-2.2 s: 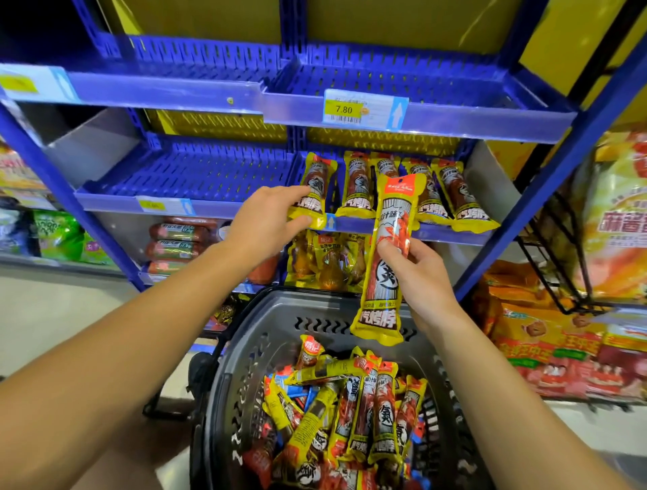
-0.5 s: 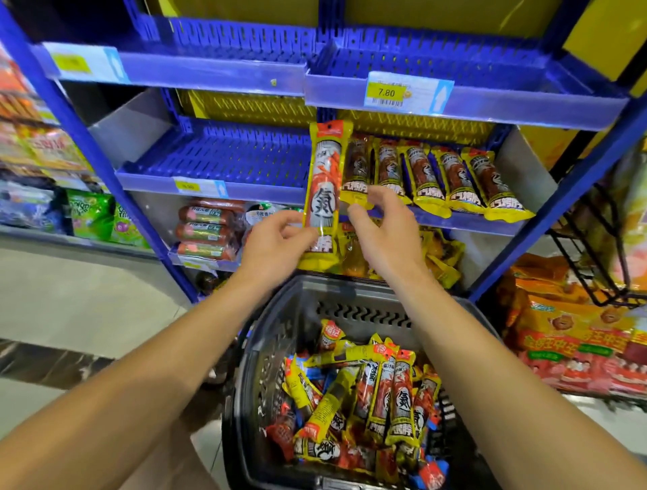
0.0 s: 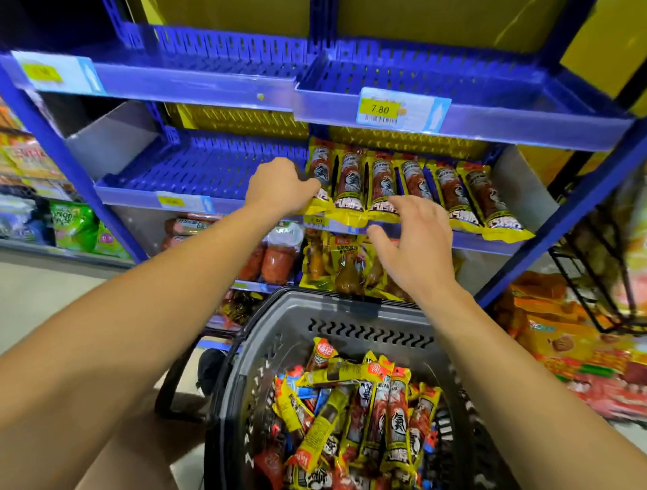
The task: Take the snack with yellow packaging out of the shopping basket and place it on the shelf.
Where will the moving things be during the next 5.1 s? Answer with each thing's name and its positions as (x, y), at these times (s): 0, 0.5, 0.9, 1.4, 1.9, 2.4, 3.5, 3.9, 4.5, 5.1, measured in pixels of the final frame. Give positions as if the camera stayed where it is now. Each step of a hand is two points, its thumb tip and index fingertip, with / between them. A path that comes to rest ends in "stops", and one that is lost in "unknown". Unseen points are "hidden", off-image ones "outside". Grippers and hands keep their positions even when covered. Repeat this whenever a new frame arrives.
yellow sausage snack pack: (321, 428) (321, 428) (321, 428) (321, 428) (321, 428) (329, 419) (333, 396) (317, 382) (316, 399) (303, 353)
yellow sausage snack pack: (397, 420) (397, 420) (397, 420) (397, 420) (397, 420) (401, 354) outside outside outside outside
left hand: (317, 180)/(295, 193) (326, 191)/(315, 170) (329, 192)/(317, 171) (343, 342)/(338, 306) (335, 416)/(326, 392) (336, 434)/(326, 410) (341, 383)/(344, 393) (331, 388)/(339, 371) (331, 375)/(325, 347) (269, 376)/(271, 377)
right hand: (373, 223)/(391, 197) (369, 232)/(385, 199) (371, 234)/(386, 197) (367, 378)/(378, 335) (381, 426)/(397, 399) (367, 410)/(385, 392) (384, 417)/(379, 394) (384, 431)/(383, 404) (381, 429)/(386, 396) (390, 407)/(392, 374)

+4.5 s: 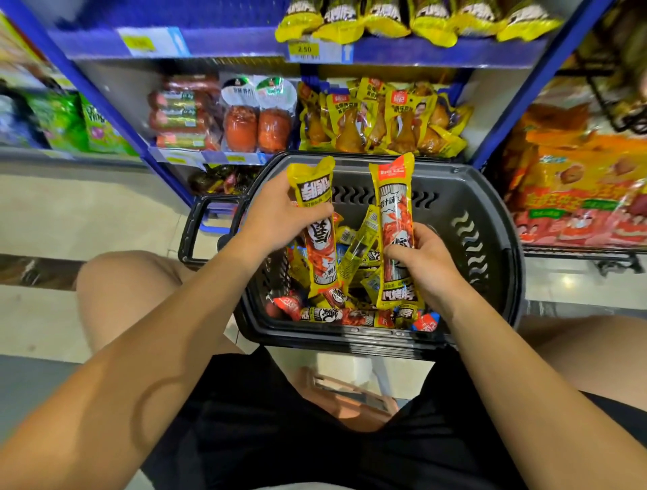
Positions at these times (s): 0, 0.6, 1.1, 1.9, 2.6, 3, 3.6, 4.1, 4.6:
yellow sausage snack pack: (318, 230) (304, 196) (286, 137) outside outside outside outside stops
yellow sausage snack pack: (396, 231) (397, 213) (355, 114) outside outside outside outside outside outside
left hand: (330, 203)/(324, 180) (273, 216)/(275, 218) (278, 213)/(289, 194) outside/(211, 31) (259, 8)/outside (253, 4)/(236, 2) (271, 76)/(270, 35) (165, 28)/(157, 7) outside/(188, 9)
right hand: (381, 253)/(386, 230) (387, 225)/(391, 203) (355, 193)/(368, 148) (317, 3)/outside outside/(343, 5) (335, 9)/(352, 7) (285, 55)/(293, 30) (283, 19)/outside (284, 21)/outside

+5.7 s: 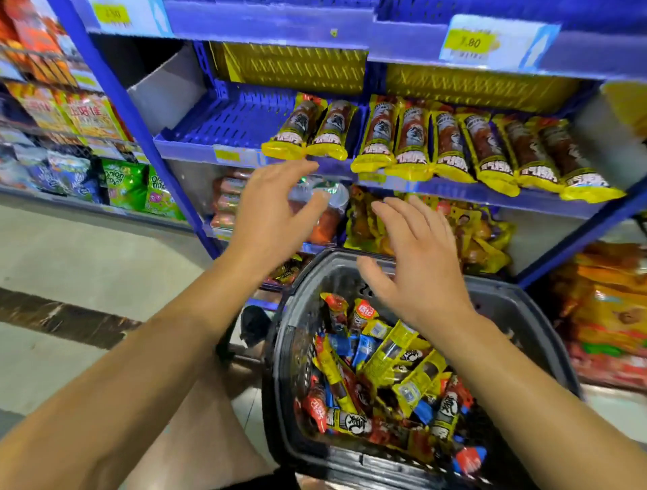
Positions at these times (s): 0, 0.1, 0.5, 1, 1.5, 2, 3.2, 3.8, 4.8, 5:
yellow sausage snack pack: (388, 355) (388, 355) (388, 355) (402, 340) (404, 337) (377, 344) (348, 322) (293, 303) (252, 119) (248, 118)
yellow sausage snack pack: (420, 382) (420, 382) (420, 382) (430, 370) (435, 372) (442, 362) (442, 380) (398, 313) (330, 171) (327, 169)
left hand: (323, 190)/(315, 165) (348, 243)/(342, 219) (398, 330)/(388, 310) (400, 346)/(385, 330) (414, 346)/(401, 329) (382, 321)/(395, 336) (327, 314)/(310, 313) (307, 366)/(317, 347) (227, 127)/(229, 143) (226, 110)/(226, 138)
right hand: (364, 253)/(377, 205) (383, 295)/(397, 249) (450, 365)/(468, 344) (425, 366)/(443, 372) (429, 363)/(437, 371) (452, 346)/(427, 349) (431, 373)/(425, 359) (392, 319)/(385, 304) (317, 168)/(323, 165) (315, 165)/(318, 165)

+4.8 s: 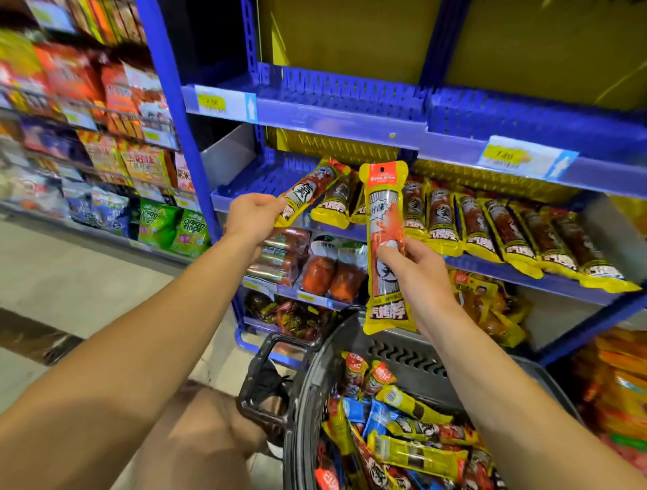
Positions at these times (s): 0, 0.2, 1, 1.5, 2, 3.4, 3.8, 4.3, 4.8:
yellow sausage snack pack: (385, 247) (382, 245) (380, 247) (378, 250) (369, 232) (283, 176) (282, 176) (280, 188) (280, 188)
left hand: (288, 196)/(288, 208) (289, 182)/(284, 204) (301, 182)/(290, 189) (313, 199)/(299, 188) (337, 262)/(333, 235) (272, 179)/(262, 193) (275, 178)/(265, 183) (372, 304)/(356, 267) (425, 420)/(412, 375)
right hand: (375, 243)/(373, 238) (372, 239)/(368, 237) (373, 242)/(367, 243) (369, 245)/(364, 245) (360, 245)/(356, 237) (338, 222)/(349, 193) (336, 235)/(346, 197) (382, 332)/(394, 272) (484, 455)/(499, 399)

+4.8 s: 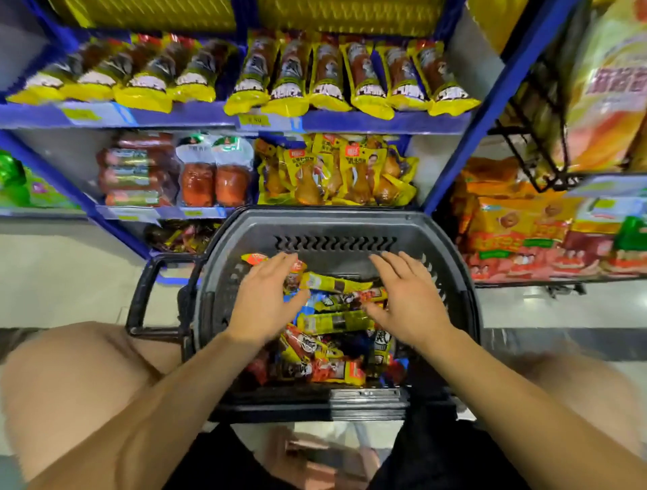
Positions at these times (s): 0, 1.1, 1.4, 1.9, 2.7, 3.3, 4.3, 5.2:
yellow sausage snack pack: (336, 322) (346, 319) (335, 290) (337, 291) (309, 291) (317, 302) (23, 217) outside
yellow sausage snack pack: (349, 300) (349, 300) (349, 300) (351, 298) (355, 294) (360, 298) (207, 177) (78, 73)
left hand: (307, 288)/(294, 253) (323, 327)/(315, 309) (304, 308)/(297, 290) (300, 310)/(293, 282) (299, 331)/(302, 328) (312, 332)/(310, 334) (63, 283)/(73, 269) outside
right hand: (361, 299)/(374, 250) (367, 317)/(375, 293) (366, 273)/(362, 284) (373, 287)/(368, 281) (323, 295)/(327, 314) (344, 303)/(343, 304) (218, 275)/(201, 245) (95, 140)/(78, 119)

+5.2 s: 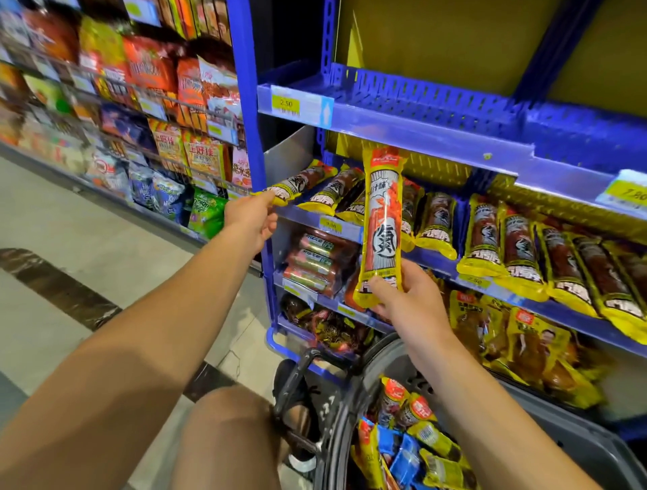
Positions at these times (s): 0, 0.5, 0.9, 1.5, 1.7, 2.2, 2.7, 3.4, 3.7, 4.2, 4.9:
yellow sausage snack pack: (382, 224) (379, 224) (344, 221) (317, 163) (326, 165) (318, 184) (318, 184) hidden hidden hidden hidden
yellow sausage snack pack: (389, 400) (389, 400) (389, 400) (389, 400) (389, 400) (389, 400) (389, 400) (409, 410) (456, 456) outside outside
left hand: (275, 195)/(273, 199) (292, 192)/(280, 207) (338, 266)/(339, 235) (312, 186)/(295, 168) (321, 180)/(303, 173) (374, 273)/(360, 242) (418, 421)/(415, 380) (418, 412)/(412, 404) (447, 413)/(442, 427) (466, 435)/(463, 433) (423, 425)/(413, 408)
right hand: (368, 273)/(371, 259) (370, 268)/(371, 254) (334, 291)/(351, 245) (386, 273)/(392, 235) (398, 277)/(402, 240) (420, 334)/(434, 293) outside/(518, 466) outside/(500, 479) outside/(493, 464) outside outside

